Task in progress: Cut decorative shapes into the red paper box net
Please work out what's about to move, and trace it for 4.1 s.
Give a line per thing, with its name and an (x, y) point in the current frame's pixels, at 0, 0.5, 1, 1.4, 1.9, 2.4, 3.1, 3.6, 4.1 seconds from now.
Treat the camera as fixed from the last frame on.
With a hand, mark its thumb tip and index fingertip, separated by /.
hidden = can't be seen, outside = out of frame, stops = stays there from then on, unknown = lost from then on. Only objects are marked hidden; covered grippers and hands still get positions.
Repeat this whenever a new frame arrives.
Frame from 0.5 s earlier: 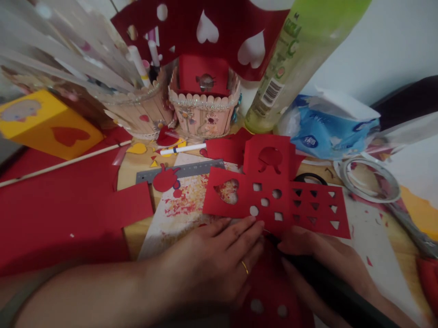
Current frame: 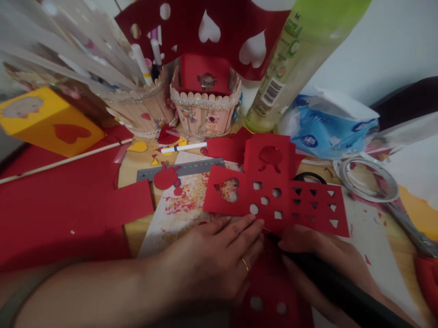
red paper box net with cutouts: (268, 208) (267, 207) (266, 208) (267, 208) (266, 208) (266, 207) (268, 211) (258, 227) (250, 221)
black craft knife: (337, 290) (333, 283) (338, 288) (359, 278) (349, 286) (358, 284) (371, 281) outside outside
left hand: (256, 268)/(264, 237) (256, 270)/(264, 239) (256, 270)/(264, 237) (257, 276)/(262, 238) (256, 276)/(260, 239) (255, 272)/(261, 239) (256, 284)/(261, 240) (263, 295)/(271, 265) (252, 268)/(254, 260)
right hand: (288, 245)/(283, 254) (288, 246)/(284, 253) (292, 250)/(288, 257) (296, 241)/(294, 244) (289, 246)/(288, 249) unknown

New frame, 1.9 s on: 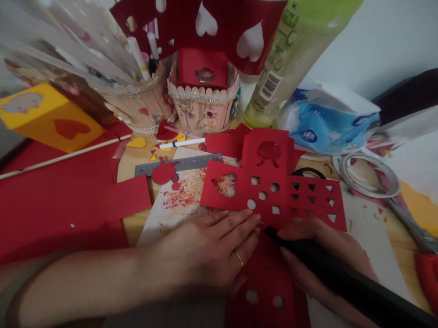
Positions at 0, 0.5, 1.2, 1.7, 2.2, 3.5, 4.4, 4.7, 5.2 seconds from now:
red paper box net with cutouts: (264, 202) (264, 201) (265, 206) (256, 221) (247, 215) (247, 208) stops
black craft knife: (346, 278) (354, 275) (367, 272) outside (406, 321) (338, 300) (354, 303) (350, 299) (355, 295)
left hand: (253, 269)/(258, 233) (252, 265)/(258, 233) (253, 277)/(259, 235) (260, 288)/(269, 259) (249, 261)/(251, 253) (243, 248)/(242, 254) (247, 250)/(241, 254) (244, 250)/(242, 252) (243, 253)/(235, 260)

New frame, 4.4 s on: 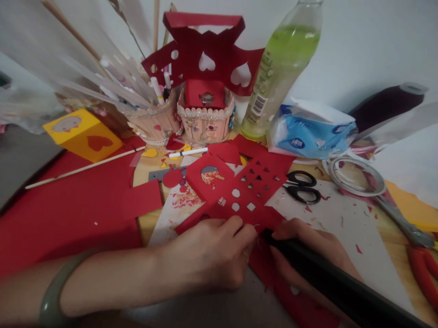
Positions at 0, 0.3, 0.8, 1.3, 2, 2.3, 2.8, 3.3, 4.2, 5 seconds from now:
red paper box net with cutouts: (245, 208) (245, 208) (244, 207) (245, 207) (246, 208) (253, 200) (251, 198) (250, 201) (254, 220) (254, 220)
black craft knife: (335, 280) (333, 277) (336, 273) (333, 276) (357, 259) (380, 245) (413, 245) (406, 256) (429, 247) outside
left hand: (246, 242)/(241, 248) (244, 243)/(242, 246) (243, 247)/(236, 254) (243, 245)/(244, 244) (249, 235)/(242, 239) (244, 231)/(251, 233) (248, 227)/(248, 231) (255, 229)/(248, 226) (235, 181)/(234, 183) (238, 244)/(250, 219)
right hand: (277, 242)/(279, 246) (277, 242)/(279, 243) (273, 240)/(278, 242) (272, 240)/(275, 241) (279, 228)/(287, 230) (292, 214)/(297, 213) (302, 211)/(305, 205) (289, 223)/(289, 218) (299, 215)/(300, 208) (329, 211)/(328, 202)

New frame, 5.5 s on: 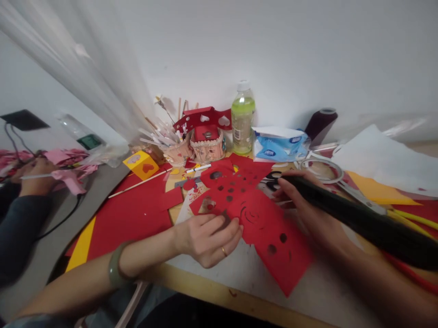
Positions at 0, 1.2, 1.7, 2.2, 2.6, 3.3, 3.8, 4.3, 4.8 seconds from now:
red paper box net with cutouts: (238, 197) (257, 181) (252, 187) (261, 187) (267, 186) (284, 217) (270, 238) (265, 230) (263, 234)
black craft knife: (356, 217) (395, 244) (393, 240) (317, 198) (315, 191) (324, 177) (315, 182) (306, 176) (318, 188)
left hand: (235, 236)/(242, 230) (235, 201)/(237, 203) (233, 214)/(241, 215) unknown
right hand: (279, 179)/(281, 177) (294, 199)/(299, 193) (306, 215)/(312, 213) (259, 196)/(262, 195) (269, 190)/(275, 189) (272, 185)/(279, 187) (259, 191)/(262, 190) (258, 190)/(260, 187) (268, 179)/(269, 176)

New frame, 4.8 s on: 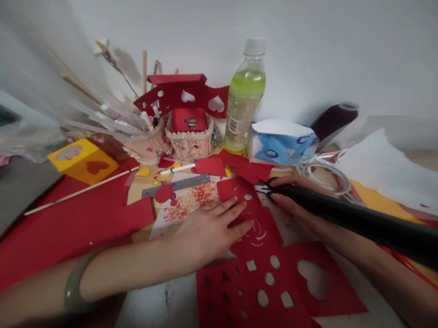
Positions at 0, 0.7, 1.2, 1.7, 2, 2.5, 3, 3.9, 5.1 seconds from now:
red paper box net with cutouts: (261, 262) (265, 283) (237, 261) (241, 261) (242, 260) (240, 260) (240, 261) (240, 266) (239, 268)
black craft knife: (352, 219) outside outside (393, 260) (367, 273) (344, 259) (340, 256) (340, 261) (327, 267)
left hand: (235, 242)/(249, 223) (227, 223)/(229, 171) (231, 214)/(257, 208) (244, 223)/(258, 225) (253, 229)/(254, 225) (258, 227)/(255, 225) (254, 229)/(257, 228) (248, 240)/(264, 237) (249, 242)/(264, 239)
right hand: (275, 195)/(273, 188) (308, 232)/(325, 227) (353, 225)/(336, 213) (280, 228)/(280, 224) (282, 231)/(280, 229) (282, 231)/(278, 230) (279, 232)/(277, 229) (280, 232)/(278, 233) (283, 237)/(280, 241)

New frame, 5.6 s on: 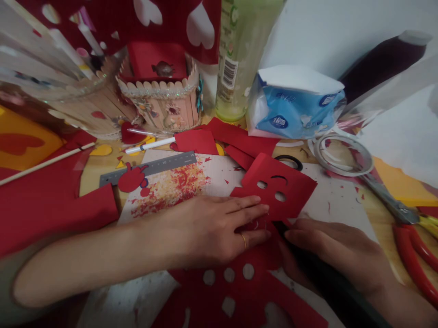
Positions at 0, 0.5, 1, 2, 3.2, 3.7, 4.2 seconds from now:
red paper box net with cutouts: (233, 268) (239, 269) (265, 290) (265, 284) (265, 287) (247, 279) (232, 271)
black craft knife: (328, 281) (381, 297) outside (384, 327) outside hidden hidden
left hand: (251, 236)/(266, 231) (239, 230)/(258, 229) (253, 250)/(265, 239) (247, 254)/(269, 241) (253, 262)/(251, 225) (233, 229)/(251, 225) (230, 230)/(257, 230)

